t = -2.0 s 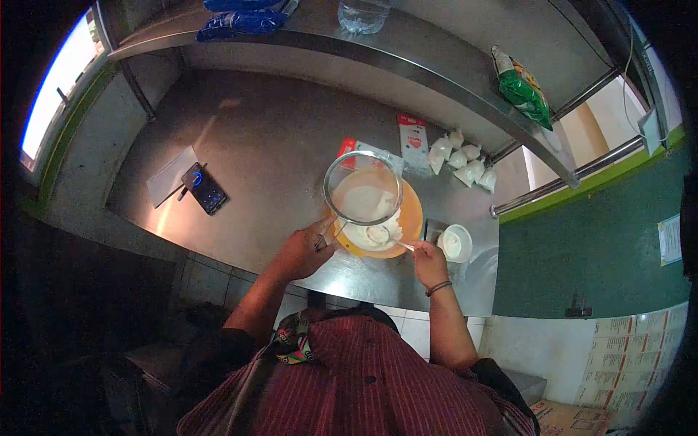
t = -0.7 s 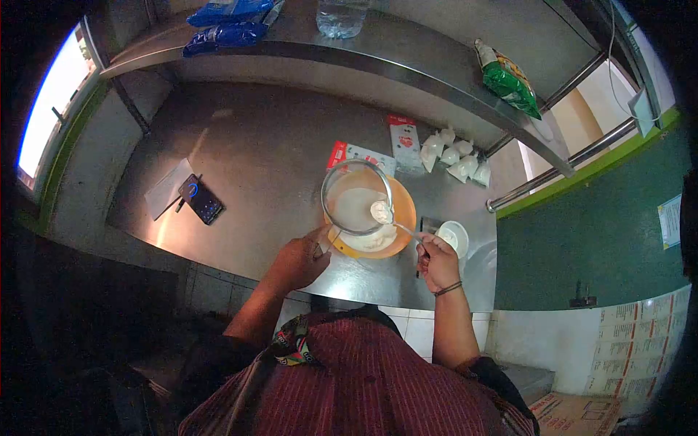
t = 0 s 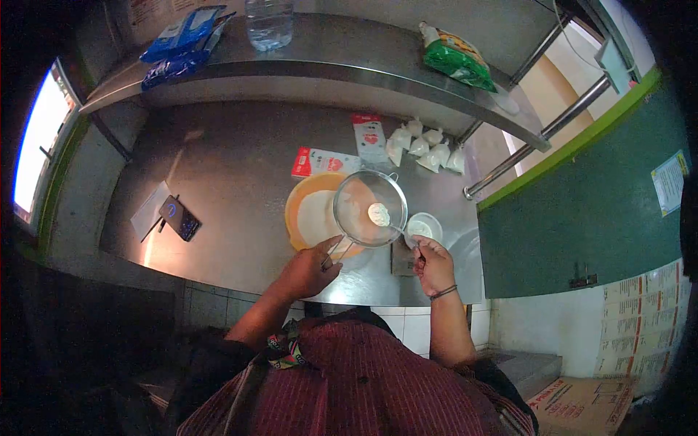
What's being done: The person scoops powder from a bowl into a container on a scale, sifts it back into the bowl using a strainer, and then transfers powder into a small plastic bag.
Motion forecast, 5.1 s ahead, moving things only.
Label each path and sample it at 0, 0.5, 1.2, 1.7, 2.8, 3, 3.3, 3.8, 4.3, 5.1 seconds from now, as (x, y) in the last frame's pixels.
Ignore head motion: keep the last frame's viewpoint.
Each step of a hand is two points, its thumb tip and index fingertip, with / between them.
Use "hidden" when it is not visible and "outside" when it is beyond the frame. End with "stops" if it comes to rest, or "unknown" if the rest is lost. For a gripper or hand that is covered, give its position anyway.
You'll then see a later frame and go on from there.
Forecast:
metal mesh strainer: (370, 208) (425, 223) (430, 222) stops
metal spoon: (390, 225) (439, 232) (442, 234) (440, 235) (445, 238) (448, 238) (450, 236) (452, 236) stops
left hand: (339, 265)/(338, 235) (400, 270)/(396, 243) (409, 270)/(403, 245) stops
right hand: (421, 239)/(413, 234) (462, 247)/(455, 243) (462, 246)/(455, 242) (459, 248)/(454, 243) (465, 250)/(459, 242) (467, 250)/(461, 243) (470, 249)/(465, 241) (475, 250)/(470, 242) (470, 254)/(465, 245) (470, 263)/(464, 255)

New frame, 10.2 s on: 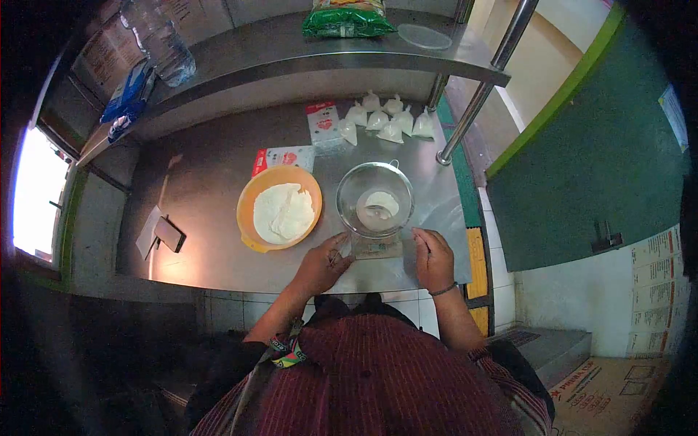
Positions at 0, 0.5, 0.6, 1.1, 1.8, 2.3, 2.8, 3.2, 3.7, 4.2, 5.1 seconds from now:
metal mesh strainer: (375, 199) (372, 200) (372, 201) (373, 200) (306, 188) (260, 197) (251, 194) (266, 202) (267, 206) (260, 202) (267, 211)
metal spoon: (393, 217) (393, 215) (396, 211) (441, 204) (397, 191) (337, 179) (290, 215) (288, 208) (292, 215) (304, 212) (257, 203)
left hand: (352, 256)/(346, 229) (349, 258)/(342, 230) (350, 258)/(343, 229) (348, 259)/(342, 231) (294, 255)/(286, 230) (249, 255)/(240, 236) (223, 246)/(226, 233) (228, 246)/(232, 236) stops
right hand: (419, 236)/(416, 229) (422, 234)/(419, 226) (425, 232)/(423, 224) (460, 224)/(456, 217) (421, 209)/(417, 203) (363, 200)/(361, 192) (312, 232)/(312, 224) (308, 227)/(305, 216) (308, 227)/(305, 217) (327, 230)/(327, 221) (282, 227)/(273, 210)

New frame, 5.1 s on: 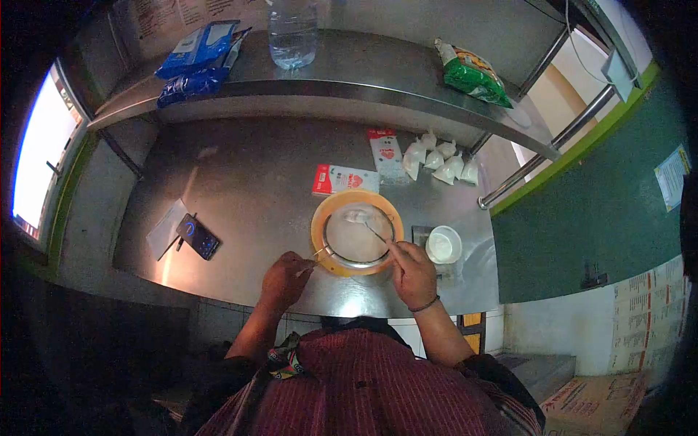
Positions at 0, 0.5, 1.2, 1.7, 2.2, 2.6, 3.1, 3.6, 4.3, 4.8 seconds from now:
metal mesh strainer: (358, 234) (358, 236) (353, 207) (359, 225) (356, 232) stops
metal spoon: (371, 229) (388, 233) (401, 246) (393, 241) (378, 243) (373, 240) (373, 244) (375, 247) (377, 232) (366, 241)
left hand: (310, 269)/(311, 260) (309, 268)/(310, 260) (309, 253)/(309, 251) (314, 256)/(314, 255) (313, 259)/(312, 249) (319, 267)/(317, 246) stops
right hand: (397, 255)/(391, 239) (408, 256)/(407, 244) (425, 265)/(422, 258) (415, 260)/(411, 250) (394, 261)/(390, 250) (388, 260)/(385, 248) (387, 264)/(384, 253) (391, 264)/(388, 254) (400, 240)/(398, 236) (393, 247)/(390, 244)

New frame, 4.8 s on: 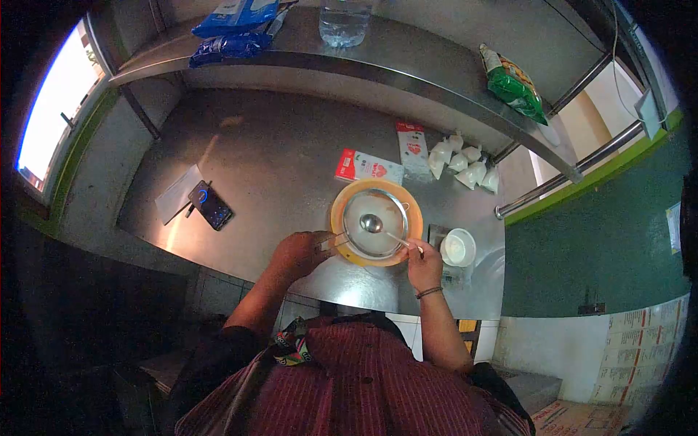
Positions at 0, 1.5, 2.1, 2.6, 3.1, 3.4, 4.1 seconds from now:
metal spoon: (385, 232) (395, 233) (398, 233) (397, 233) (399, 231) (389, 238) (399, 240)
left hand: (333, 252)/(332, 232) (328, 255)/(327, 231) (328, 253)/(327, 231) (327, 253)/(327, 231) (328, 253)/(324, 235) (331, 254)/(325, 233) (353, 281)/(355, 269)
right hand: (411, 242)/(408, 239) (415, 246)/(415, 239) (415, 251)/(413, 242) (413, 251)/(412, 243) (417, 254)/(414, 242) (409, 260)/(404, 249) (421, 251)/(417, 247)

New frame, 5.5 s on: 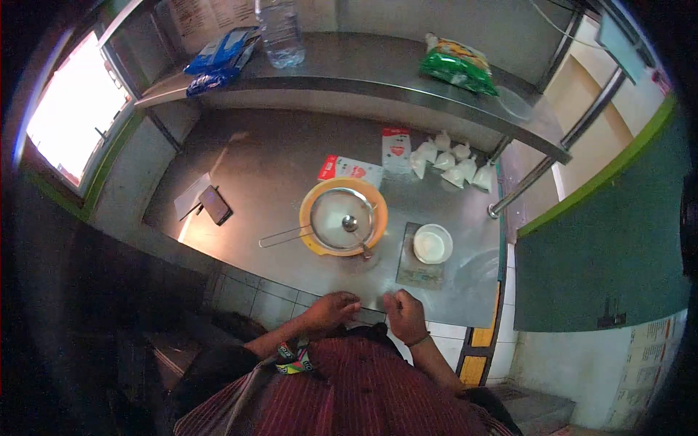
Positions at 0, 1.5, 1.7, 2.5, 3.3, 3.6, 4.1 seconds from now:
left hand: (354, 304)/(357, 298) (299, 322)/(298, 316) (285, 340)/(284, 335) (349, 311)/(353, 307) (364, 328)/(373, 328) (355, 320)/(365, 313) (309, 305)/(316, 300)
right hand: (382, 299)/(388, 296) (402, 185)/(409, 177) (399, 188)/(403, 175) (401, 186)/(402, 169) (396, 183)/(400, 166) (396, 179)/(399, 164) (399, 160)/(403, 165)

